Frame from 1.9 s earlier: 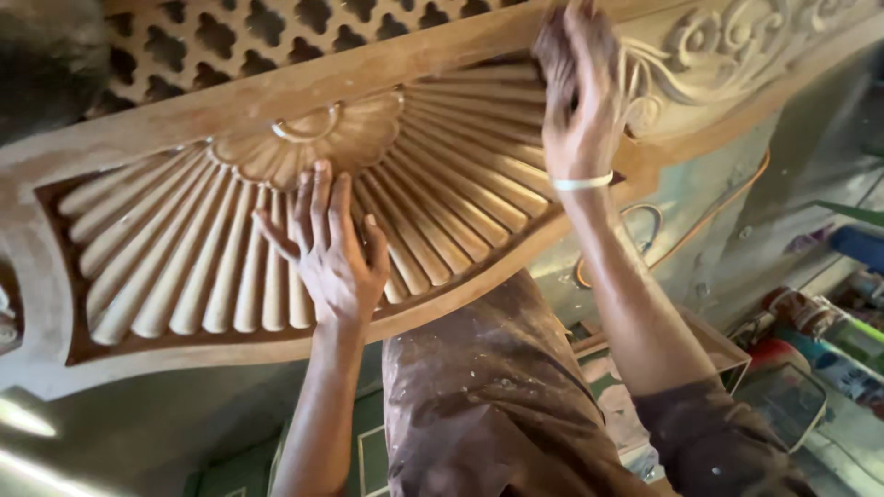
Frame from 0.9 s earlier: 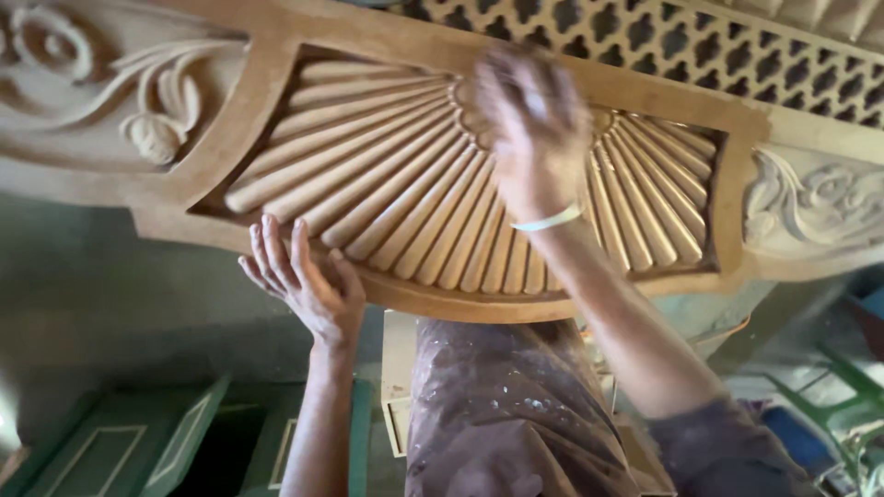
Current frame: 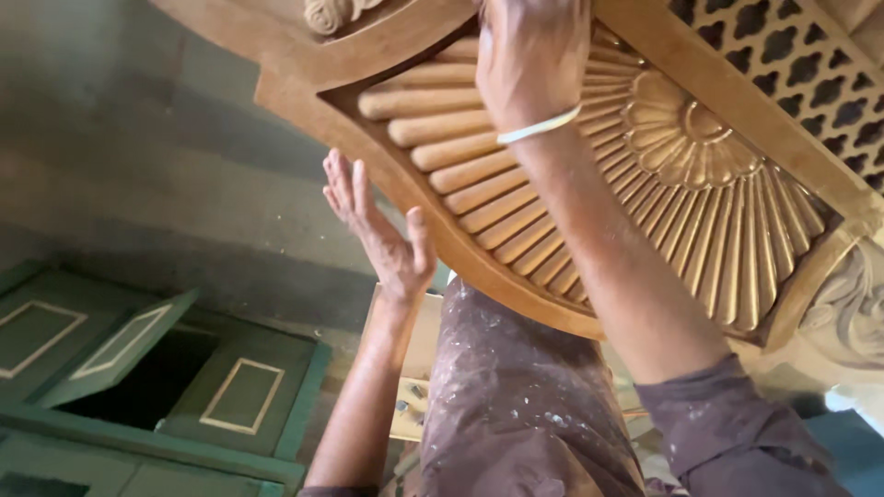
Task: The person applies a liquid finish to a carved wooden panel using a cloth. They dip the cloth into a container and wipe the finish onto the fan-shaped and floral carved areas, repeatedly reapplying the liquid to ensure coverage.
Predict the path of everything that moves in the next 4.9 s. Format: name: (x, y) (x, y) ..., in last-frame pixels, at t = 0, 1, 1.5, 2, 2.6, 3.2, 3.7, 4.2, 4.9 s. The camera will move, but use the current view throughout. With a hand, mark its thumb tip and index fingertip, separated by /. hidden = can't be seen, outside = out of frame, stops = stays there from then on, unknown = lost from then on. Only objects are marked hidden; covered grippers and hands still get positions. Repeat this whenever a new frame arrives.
brown wadded cloth: hidden (591, 275) (538, 200) (546, 173) (554, 205) (587, 268) (564, 246) (674, 294) (720, 291)
left hand: (415, 206)/(354, 164) (430, 192)/(383, 161) (427, 198)/(389, 162) (431, 190)/(400, 150) (425, 183)/(392, 143) (428, 174)/(392, 136) (422, 170)/(388, 135) (429, 169)/(393, 134) (430, 169)/(396, 129)
right hand: (461, 39)/(466, 16) (597, 294)/(572, 280) (548, 228)/(529, 209) (560, 193)/(534, 168) (570, 216)/(551, 195) (592, 260)/(588, 246) (584, 252)/(574, 239) (665, 318)/(709, 282) (709, 298)/(722, 278)

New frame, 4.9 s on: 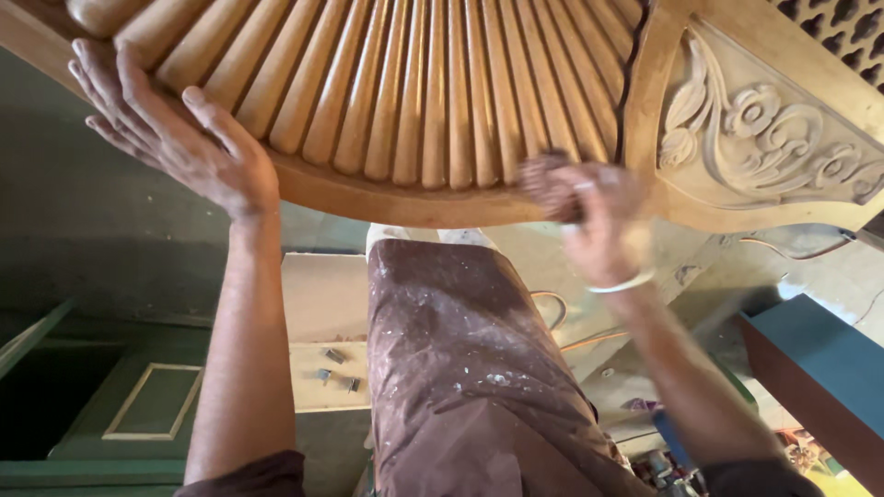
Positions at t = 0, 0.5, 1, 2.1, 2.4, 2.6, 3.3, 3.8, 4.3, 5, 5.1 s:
brown wadded cloth: (555, 186) (477, 57) (497, 39) outside outside outside (741, 21) outside (880, 33) (770, 152) (797, 131)
left hand: (187, 102)/(121, 54) (197, 91)/(130, 48) (198, 68)/(133, 20) (239, 57)/(184, 11) (242, 58)/(186, 8) (247, 53)/(190, 2) (258, 39)/outside outside outside outside outside
right hand: (550, 197)/(550, 170) (455, 70)/(447, 34) (517, 66)/(490, 1) outside outside outside (744, 13)/outside outside outside (768, 201)/(741, 150) (815, 179)/(800, 121)

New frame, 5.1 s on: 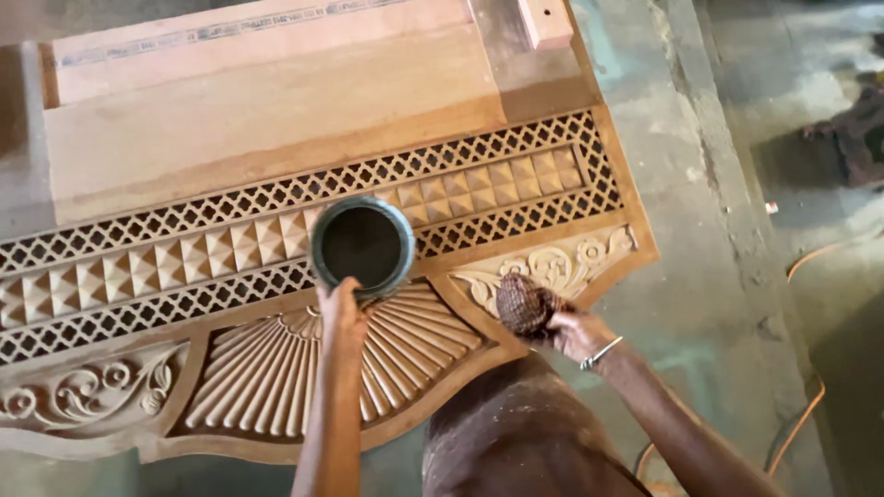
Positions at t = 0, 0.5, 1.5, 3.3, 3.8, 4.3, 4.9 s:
brown wadded cloth: (525, 306) (409, 225) (410, 233) (498, 265) (489, 250) (448, 270) (438, 274)
open metal can of finish: (362, 248) (411, 218) (412, 198) hidden hidden hidden hidden
left hand: (356, 284)/(329, 268) (400, 259)/(367, 253) (384, 242)/(378, 242) unknown
right hand: (548, 317)/(526, 299) (430, 235)/(408, 210) (419, 228)/(408, 230) (493, 268)/(488, 252) (498, 263)/(486, 243) (469, 279)/(450, 262) (447, 280)/(434, 270)

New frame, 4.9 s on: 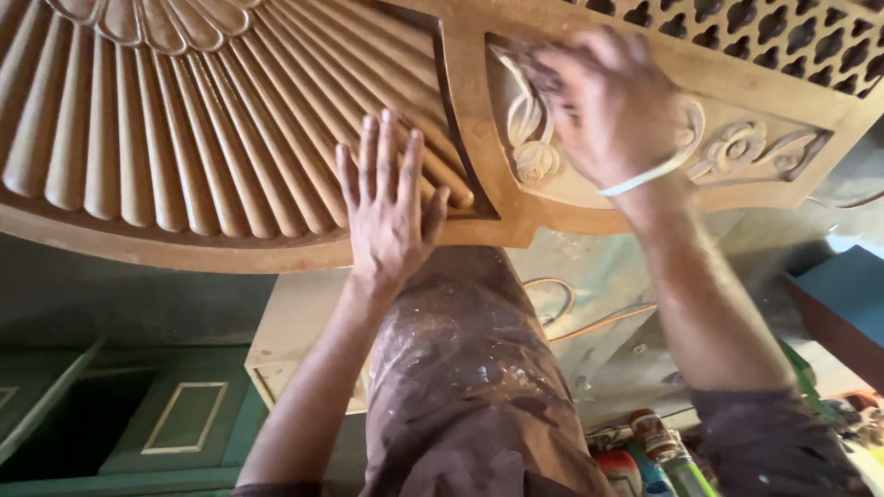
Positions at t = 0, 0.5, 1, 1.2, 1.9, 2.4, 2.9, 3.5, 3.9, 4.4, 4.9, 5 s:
brown wadded cloth: (548, 77) (544, 96) (526, 83) (450, 64) (461, 51) (454, 58) (444, 78) (431, 105) (445, 122) (457, 156) (467, 166) (465, 166)
left hand: (440, 187)/(410, 129) (447, 215)/(428, 166) (410, 194)/(371, 144) (396, 159)/(343, 122) (395, 154)/(339, 119) (390, 153)/(337, 119) (386, 155)/(337, 122) (387, 150)/(341, 122) (389, 148)/(343, 125) (379, 150)/(334, 126) (378, 146)/(342, 128) (377, 146)/(341, 129)
right hand: (554, 100)/(549, 62) (538, 108)/(534, 68) (501, 98)/(504, 57) (425, 70)/(434, 22) (461, 61)/(474, 23) (446, 77)/(458, 48) unknown

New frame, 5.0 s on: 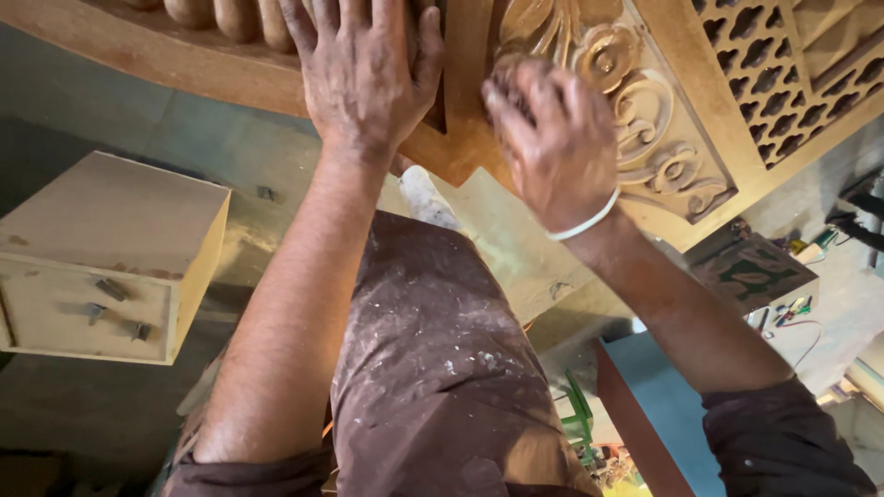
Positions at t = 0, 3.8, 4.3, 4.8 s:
brown wadded cloth: (517, 88) hidden (552, 49) hidden

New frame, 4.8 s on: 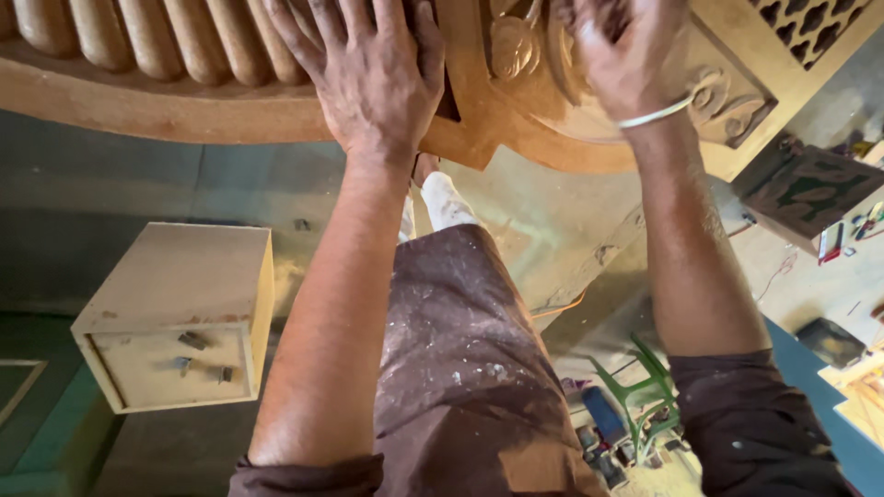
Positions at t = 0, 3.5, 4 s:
brown wadded cloth: hidden (537, 29) (551, 75)

